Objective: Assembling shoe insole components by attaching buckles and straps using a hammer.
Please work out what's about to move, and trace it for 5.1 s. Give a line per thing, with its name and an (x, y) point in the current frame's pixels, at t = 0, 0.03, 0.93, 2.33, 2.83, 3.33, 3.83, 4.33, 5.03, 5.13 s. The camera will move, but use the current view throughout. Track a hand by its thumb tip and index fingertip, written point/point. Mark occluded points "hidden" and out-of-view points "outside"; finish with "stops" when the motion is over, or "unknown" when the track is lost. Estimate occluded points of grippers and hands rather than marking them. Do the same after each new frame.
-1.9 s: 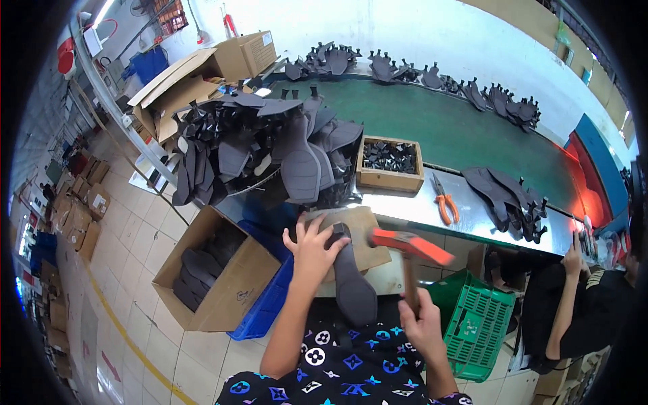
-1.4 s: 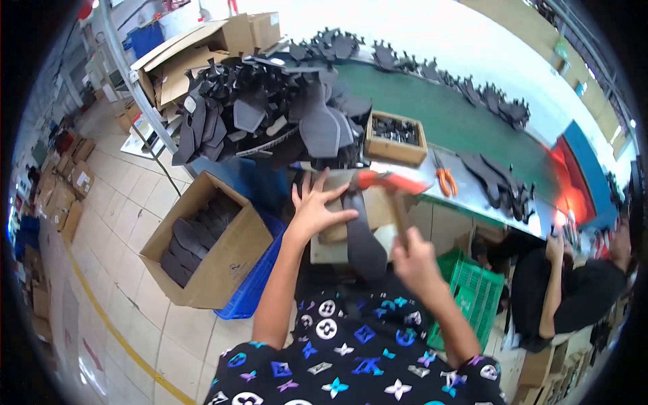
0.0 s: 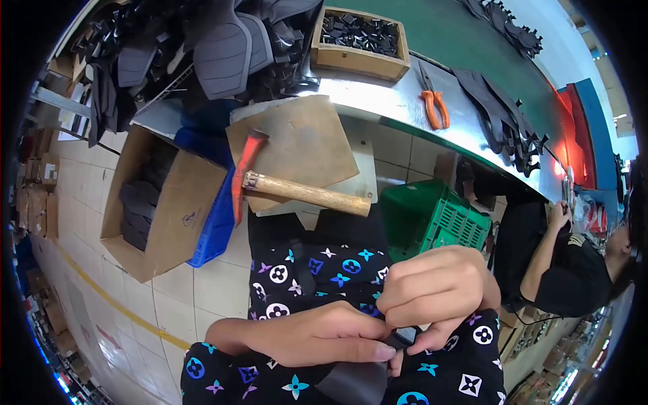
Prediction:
red-headed hammer with wooden handle: (278, 186) (278, 186) (278, 186) (624, 271) (447, 137) (291, 179) stops
dark gray heeled shoe sole: (361, 373) (364, 372) (373, 388) (294, 212) (290, 306) (340, 370) (477, 254) (530, 244) stops
dark gray heeled shoe sole: hidden hidden hidden hidden hidden hidden hidden hidden (518, 86) (493, 80)
left hand: (387, 356)/(394, 364) (389, 355)/(394, 364) (387, 373)/(384, 371) (297, 156)/(284, 126) (309, 210)/(306, 197) (345, 347)/(330, 339) (420, 223)/(423, 184) (419, 194)/(426, 162) (496, 71)/(496, 92) (486, 76)/(488, 90)
right hand: (401, 350)/(388, 318) (403, 349)/(391, 318) (414, 364)/(399, 333) (437, 235)/(449, 202) (414, 198)/(424, 174) (364, 285)/(359, 265) (462, 238)/(466, 236) (538, 137)/(548, 135) (510, 118)/(510, 106) (505, 135)/(512, 115)

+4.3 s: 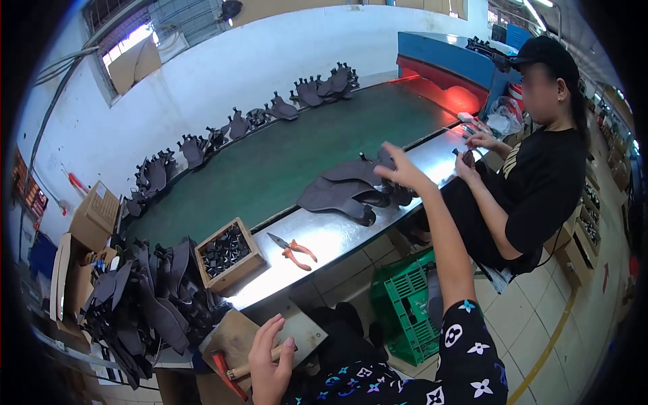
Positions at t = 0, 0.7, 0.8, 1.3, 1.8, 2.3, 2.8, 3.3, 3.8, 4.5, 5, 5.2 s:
red-headed hammer with wooden handle: (243, 371) (243, 371) (243, 371) (243, 371) (243, 371) (243, 371) (334, 319) (396, 289) (330, 279) (238, 329) (212, 308) (208, 318)
dark gray heeled shoe sole: hidden (306, 186) (294, 203) (277, 234) (270, 233) (188, 299) (245, 374) (245, 375) (245, 375) (245, 375) (257, 366) (265, 363)
dark gray heeled shoe sole: hidden hidden hidden hidden (346, 191) (329, 179) stops
dark gray heeled shoe sole: hidden hidden hidden (329, 203) (306, 212) (306, 212) (306, 212) (306, 212) (306, 212) hidden hidden hidden
small black heel tip: hidden hidden hidden hidden hidden hidden hidden hidden hidden (229, 370) (217, 332) (223, 334)
left hand: (289, 341)/(280, 321) (289, 193)/(313, 196) (288, 206)/(305, 205) (297, 234)/(303, 231) (283, 234)/(263, 229) (211, 286)/(196, 275) (233, 365)/(210, 357) (215, 271)/(216, 269) (213, 264)/(209, 262) (232, 381)/(229, 373) (228, 339)/(218, 330) (228, 337)/(220, 329)
right hand: (383, 165)/(390, 150) (317, 221)/(313, 210) (331, 231)/(323, 211) (356, 208)/(360, 202) (372, 191)/(377, 185) (277, 319)/(235, 297) (358, 337)/(358, 333) (381, 311)/(378, 315) (317, 306)/(314, 307) (239, 384)/(225, 366) (224, 334)/(222, 327) (223, 331)/(220, 324)

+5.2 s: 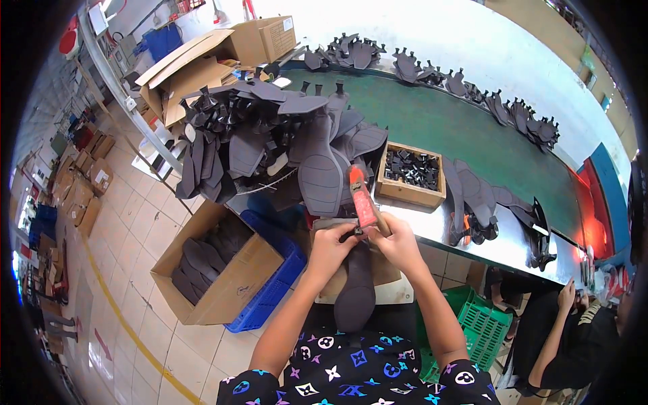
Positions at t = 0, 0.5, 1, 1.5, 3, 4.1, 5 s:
red-headed hammer with wooden handle: (367, 208) (342, 239) (376, 247) (450, 244) (367, 270) stops
dark gray heeled shoe sole: (357, 283) (362, 286) (361, 284) (359, 283) (375, 393) (466, 308) (498, 349)
small black heel tip: (357, 231) (357, 232) (357, 232) (357, 233) (395, 358) hidden hidden
left hand: (358, 237)/(356, 224) (361, 240)/(360, 223) (361, 242)/(363, 227) (359, 254)/(340, 206) (390, 369)/(394, 354) (450, 324)/(445, 274) (504, 275)/(509, 265)
right hand: (367, 229)/(367, 222) (372, 244)/(366, 232) (388, 285)/(399, 248) (420, 282)/(428, 247) (397, 359)/(383, 345) (453, 338)/(445, 325) (558, 242)/(551, 242)

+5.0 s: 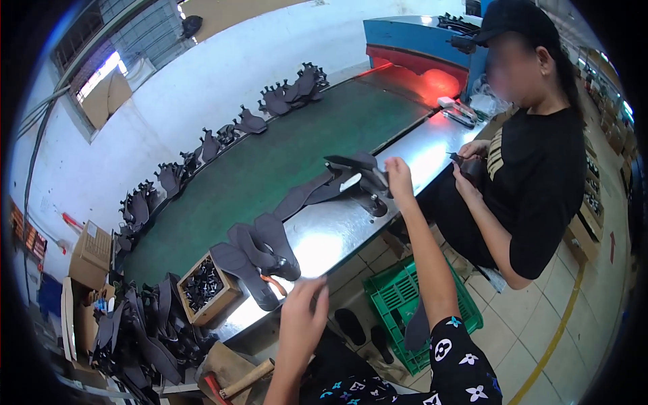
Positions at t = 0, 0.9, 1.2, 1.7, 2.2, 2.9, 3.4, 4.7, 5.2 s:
red-headed hammer with wooden handle: (238, 386) (238, 386) (238, 386) (238, 386) (238, 386) (341, 356) (292, 340) (196, 361) (214, 373)
dark gray heeled shoe sole: (304, 196) (304, 196) (293, 199) (241, 184) outside (242, 390) (242, 390) (255, 384) (271, 385)
dark gray heeled shoe sole: (356, 168) (284, 236) (313, 256) (317, 261) stops
small black heel tip: hidden hidden hidden hidden hidden hidden (200, 286) (200, 366) hidden
left hand: (323, 292)/(320, 277) (249, 199)/(261, 196) (290, 229)/(289, 225) (257, 239)/(187, 221) outside (203, 306)/(203, 297) (198, 291)/(196, 289) (214, 372)/(204, 371) (225, 373)/(216, 365)
right hand: (384, 158)/(379, 165) (338, 197)/(346, 200) (318, 181)/(325, 180) (248, 197)/(231, 193) (276, 376)/(249, 363) (341, 355)/(335, 355) (288, 339)/(278, 338) (207, 371)/(201, 362) (225, 373)/(214, 367)

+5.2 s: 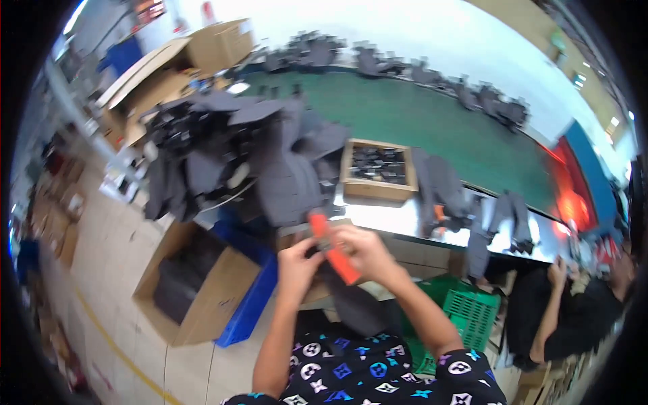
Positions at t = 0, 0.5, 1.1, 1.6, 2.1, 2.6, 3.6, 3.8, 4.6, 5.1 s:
red-headed hammer with wooden handle: (332, 248) (325, 244) (414, 272) (367, 256) (342, 277) (342, 277) (342, 277) (342, 277) (380, 280) (457, 336)
dark gray heeled shoe sole: (349, 297) (333, 299) (342, 291) (343, 292) (363, 377) (371, 395) (283, 142) (236, 122) (260, 113) (260, 113)
dark gray heeled shoe sole: (477, 241) (477, 241) (477, 241) (477, 241) (477, 241) (477, 241) (475, 239) (510, 235) (328, 288) (381, 311)
small black heel tip: hidden hidden (321, 245) (320, 248) (359, 336) (373, 359) hidden hidden hidden hidden
left hand: (320, 253)/(316, 238) (305, 252)/(304, 240) (324, 258)/(310, 228) (321, 268)/(316, 245) (361, 358)/(372, 354) (373, 378)/(387, 370) (295, 99)/(274, 82) (251, 105)/(229, 102) (300, 258)/(281, 235) (324, 239)/(313, 230)
right hand: (333, 254)/(329, 241) (328, 256)/(330, 233) (381, 290)/(378, 260) (360, 266)/(356, 236) (352, 314)/(336, 295) (377, 373)/(350, 363) (478, 252)/(480, 250) (510, 255)/(511, 248) (396, 301)/(402, 294) (439, 326)/(435, 330)

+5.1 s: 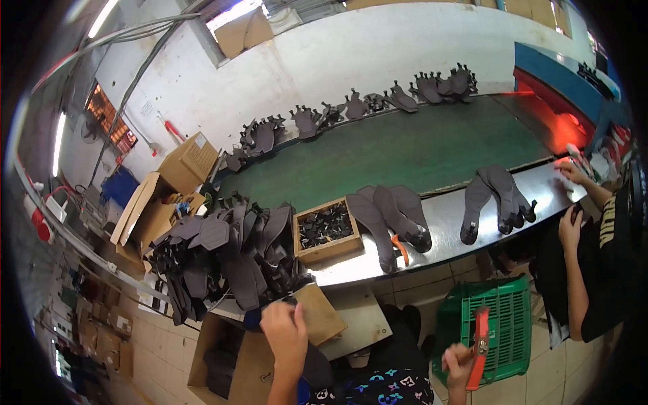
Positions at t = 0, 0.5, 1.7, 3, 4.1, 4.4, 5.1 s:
red-headed hammer with wooden handle: (478, 347) (436, 334) (372, 318) (293, 302) (296, 303) (299, 319) (312, 321)
dark gray heeled shoe sole: (312, 359) (312, 359) (312, 359) (322, 348) stops
small black heel tip: hidden hidden (319, 361) hidden (299, 312) (296, 316) (302, 315)
left hand: (297, 305)/(286, 300) (346, 234)/(340, 231) (314, 364)/(305, 353) (303, 318)/(291, 307) (301, 320)/(297, 311) (302, 321)/(297, 310) (308, 329)/(290, 304)
right hand: (450, 346)/(448, 350) (414, 338)/(409, 336) (325, 366)/(324, 357) (298, 314)/(295, 307) (306, 322)/(296, 304) (315, 342)/(300, 317) (320, 333)/(299, 310)

